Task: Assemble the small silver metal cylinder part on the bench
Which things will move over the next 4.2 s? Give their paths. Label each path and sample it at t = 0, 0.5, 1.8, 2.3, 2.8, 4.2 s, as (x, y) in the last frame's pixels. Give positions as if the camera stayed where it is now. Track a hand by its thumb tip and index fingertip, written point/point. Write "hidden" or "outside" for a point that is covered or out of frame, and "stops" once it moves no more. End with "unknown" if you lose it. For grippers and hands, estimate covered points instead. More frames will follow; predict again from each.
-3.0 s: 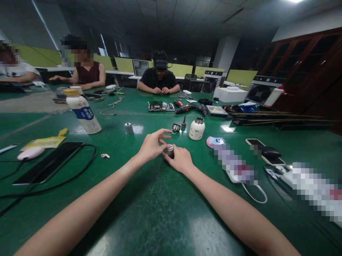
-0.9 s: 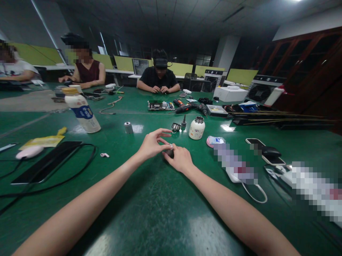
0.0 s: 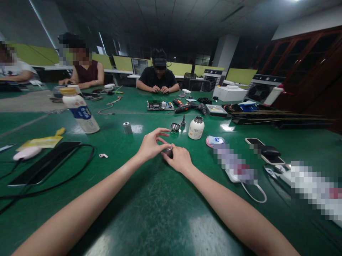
left hand: (171, 146)/(170, 132) (173, 147)/(171, 132) (168, 141)/(166, 126) (160, 146)/(160, 135) (166, 142)/(163, 134) (171, 146)/(174, 137)

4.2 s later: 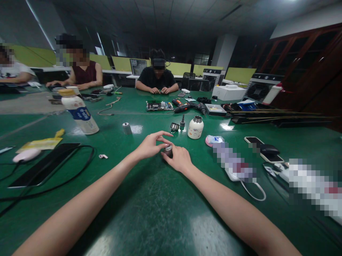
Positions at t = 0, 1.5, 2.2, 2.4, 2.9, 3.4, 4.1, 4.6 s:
left hand: (170, 145)/(173, 137) (171, 146)/(173, 135) (171, 146)/(171, 135) (172, 148)/(173, 135) (170, 146)/(172, 136) (159, 145)/(158, 138) (168, 145)/(166, 142) (168, 145)/(164, 139)

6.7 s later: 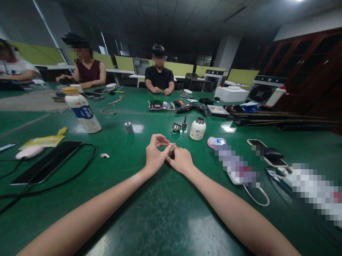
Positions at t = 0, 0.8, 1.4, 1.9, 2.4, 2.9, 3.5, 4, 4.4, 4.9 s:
left hand: (174, 145)/(165, 139) (172, 145)/(169, 134) (153, 149)/(151, 143) (164, 145)/(160, 141) (172, 147)/(167, 142) (171, 146)/(168, 142) (168, 145)/(166, 138) (169, 145)/(165, 141) (173, 146)/(170, 140) (170, 147)/(171, 140)

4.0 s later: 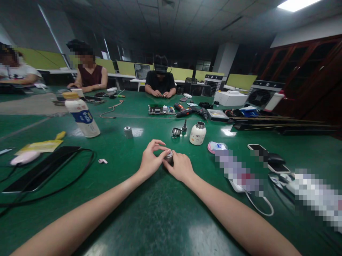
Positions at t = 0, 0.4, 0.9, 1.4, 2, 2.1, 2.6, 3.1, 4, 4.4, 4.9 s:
left hand: (169, 150)/(165, 147) (173, 151)/(170, 145) (170, 152)/(171, 146) (167, 146)/(165, 140) (159, 154)/(160, 148) (162, 150)/(161, 144) (172, 153)/(170, 146) (170, 153)/(169, 144) (171, 152)/(172, 145) (173, 154)/(172, 146) (169, 154)/(172, 148)

